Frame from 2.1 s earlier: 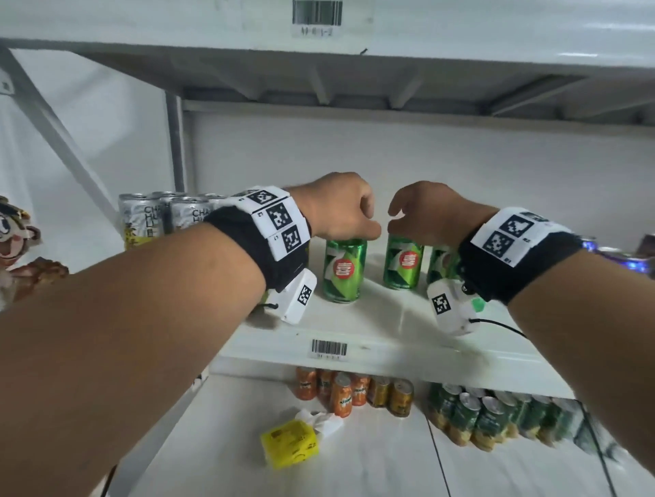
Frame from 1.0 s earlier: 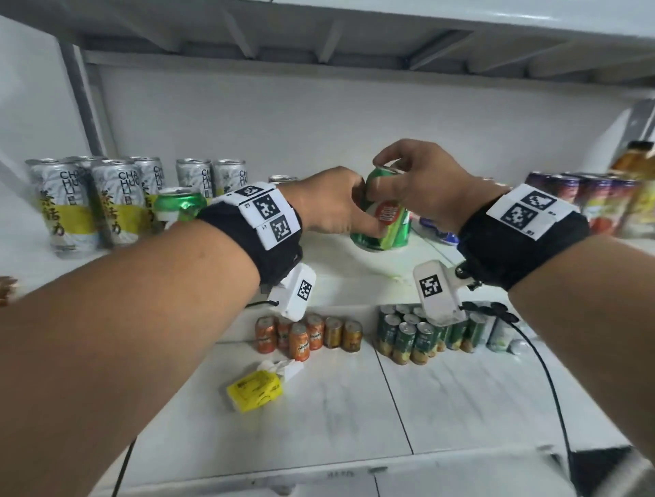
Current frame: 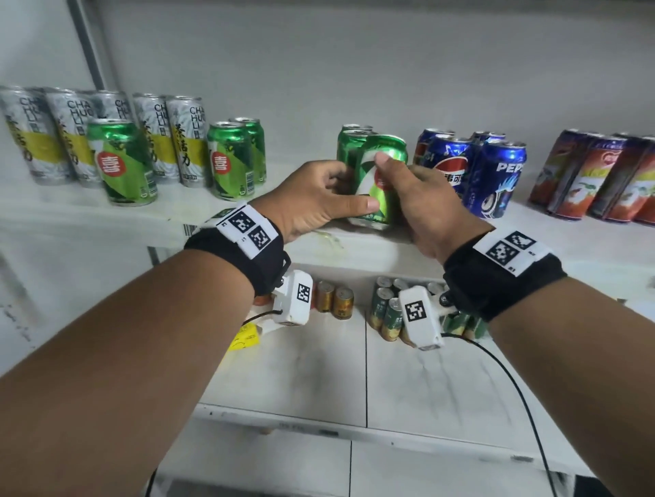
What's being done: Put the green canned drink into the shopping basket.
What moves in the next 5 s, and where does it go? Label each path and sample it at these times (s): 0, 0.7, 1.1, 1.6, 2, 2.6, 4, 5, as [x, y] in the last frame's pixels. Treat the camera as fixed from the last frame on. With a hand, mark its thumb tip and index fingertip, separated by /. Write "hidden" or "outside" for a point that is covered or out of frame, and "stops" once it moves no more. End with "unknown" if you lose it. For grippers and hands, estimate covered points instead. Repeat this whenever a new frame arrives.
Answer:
green 7-Up can: [378, 180] [373, 183] [372, 182] [373, 184] [382, 186] [377, 181] [371, 178] [265, 148]
left hand: [372, 204]/[366, 187] [369, 218]/[364, 172] [377, 211]/[367, 168] [383, 206]/[374, 194] [374, 224]/[367, 194] [380, 215]/[369, 185] [374, 217]/[366, 182] [279, 164]/[265, 143]
right hand: [375, 156]/[368, 181] [369, 181]/[375, 166] [369, 173]/[375, 165] [374, 179]/[372, 182] [379, 172]/[378, 169] [382, 180]/[379, 171] [376, 174]/[380, 163] [249, 129]/[268, 93]

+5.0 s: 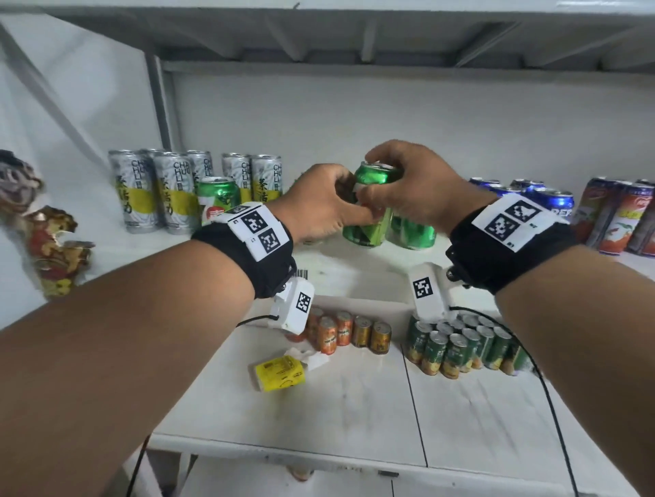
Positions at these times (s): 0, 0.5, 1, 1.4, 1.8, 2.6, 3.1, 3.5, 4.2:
green 7-Up can: [369, 204] [362, 207] [356, 193] stops
green 7-Up can: [218, 201] [218, 201] [218, 201] [218, 201] [224, 217] [360, 213] stops
green 7-Up can: [413, 227] [413, 227] [413, 227] [413, 227] [413, 227] [413, 227] [413, 227] [426, 218] [464, 232]
left hand: [378, 217]/[359, 198] [326, 189]/[322, 175] [321, 185]/[314, 177] [241, 178]/[237, 174] [208, 207]/[215, 190] [331, 193]/[325, 180] [373, 182]/[365, 173] [404, 190]/[403, 180] [468, 244]/[460, 225]
right hand: [357, 189]/[367, 159] [347, 191]/[351, 171] [334, 172]/[337, 161] [249, 159]/[249, 157] [206, 205]/[212, 178] [341, 198]/[350, 180] [393, 161]/[405, 162] [412, 206]/[425, 176] [461, 203]/[469, 197]

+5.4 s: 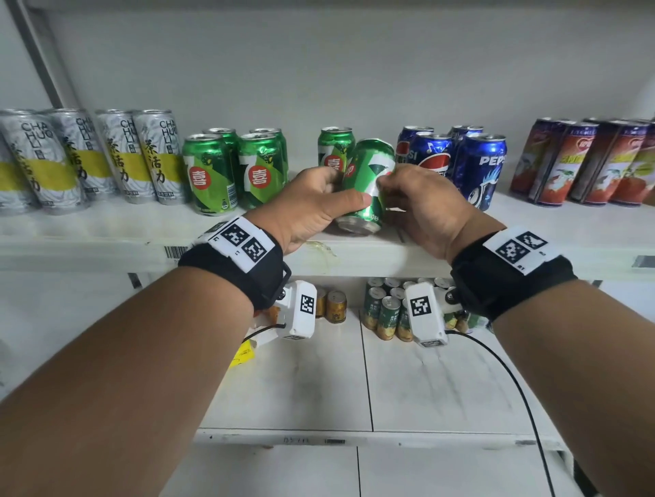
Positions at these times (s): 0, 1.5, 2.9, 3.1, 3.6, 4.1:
green 7-Up can: [365, 187] [357, 189] [369, 192] [363, 192] [404, 184] [565, 189]
left hand: [362, 204]/[360, 187] [365, 229]/[362, 170] [373, 219]/[362, 182] [364, 229]/[361, 175] [398, 219]/[394, 182] [498, 172]/[493, 165]
right hand: [379, 184]/[370, 183] [368, 205]/[364, 174] [378, 181]/[370, 174] [377, 182]/[369, 173] [387, 179]/[400, 137] [525, 167]/[533, 147]

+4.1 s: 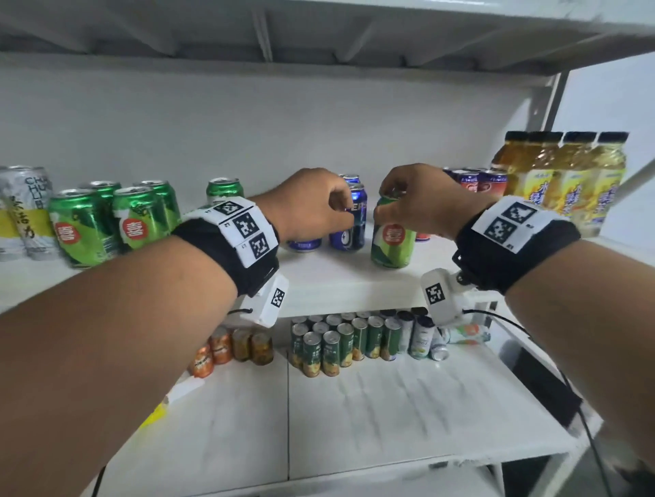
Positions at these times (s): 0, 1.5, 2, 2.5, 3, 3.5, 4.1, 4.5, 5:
green 7-Up can: [224, 192] [237, 209] [250, 234] [246, 233] [235, 227] [233, 231] [237, 232] [234, 228] [234, 224]
left hand: [349, 218]/[347, 212] [225, 226]/[216, 193] [250, 254]/[246, 227] [243, 259]/[241, 242] [237, 267]/[228, 224] [238, 270]/[233, 222] [230, 251]/[228, 230] [222, 227]/[235, 242] [238, 269]/[234, 235]
right hand: [370, 213]/[380, 196] [214, 187]/[217, 172] [224, 213]/[244, 201] [232, 195]/[238, 227] [223, 244]/[233, 216] [232, 235]/[235, 220] [233, 221]/[242, 224] [239, 223]/[237, 233] [241, 216]/[240, 226]

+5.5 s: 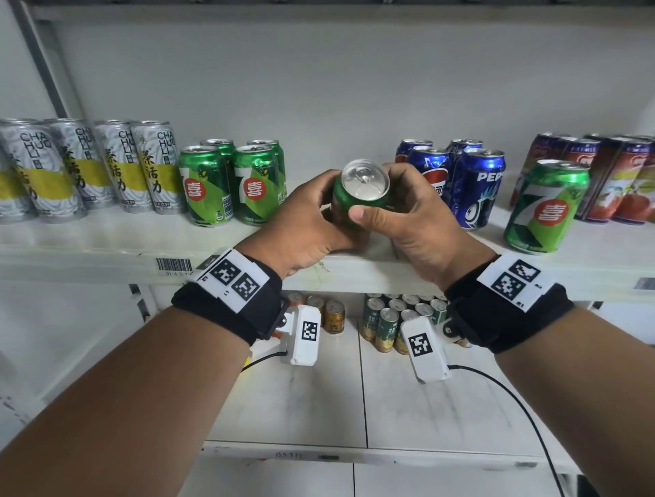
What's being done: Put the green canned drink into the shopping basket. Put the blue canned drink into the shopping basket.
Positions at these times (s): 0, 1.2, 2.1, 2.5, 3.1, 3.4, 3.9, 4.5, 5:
green 7-Up can: [359, 197] [350, 203] [307, 179] stops
blue Pepsi can: [429, 172] [429, 172] hidden hidden [410, 177] [398, 184] [404, 200] [487, 203] [442, 189]
left hand: [369, 241]/[360, 186] [325, 201]/[322, 178] [272, 166]/[268, 148] [315, 143]/[310, 126] [396, 165]/[395, 150] [391, 196]/[394, 172] [416, 226]/[418, 198] [433, 235]/[410, 200] [403, 217]/[399, 196]
right hand: [350, 213]/[368, 183] [325, 171]/[335, 151] [288, 162]/[286, 151] [324, 139]/[326, 123] [413, 181]/[401, 157] [407, 187]/[404, 157] [405, 187]/[425, 155] [423, 198]/[420, 189] [416, 179]/[409, 183]

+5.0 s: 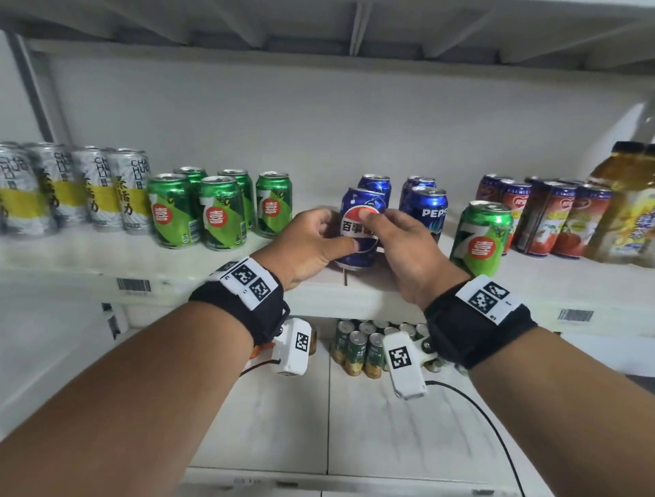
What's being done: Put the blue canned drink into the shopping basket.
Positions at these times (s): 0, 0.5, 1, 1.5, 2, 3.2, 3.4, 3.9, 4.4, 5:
blue Pepsi can: [359, 229] [358, 233] [356, 234] [357, 225] [349, 226] [356, 237] [364, 234] [362, 233] [363, 236] [342, 238]
left hand: [354, 247]/[351, 227] [368, 267]/[364, 218] [354, 268]/[362, 217] [356, 221]/[359, 235] [353, 210]/[350, 239] [366, 266]/[365, 219] [367, 261]/[370, 226] [366, 258]/[369, 232] [370, 263]/[370, 232] [365, 223]/[348, 255]
right hand: [362, 213]/[359, 216] [355, 244]/[375, 216] [348, 252]/[375, 223] [374, 227]/[371, 222] [360, 237]/[360, 225] [374, 231]/[377, 224] [389, 217]/[377, 214] [374, 233]/[384, 213] [383, 226]/[379, 208] [351, 256]/[358, 230]

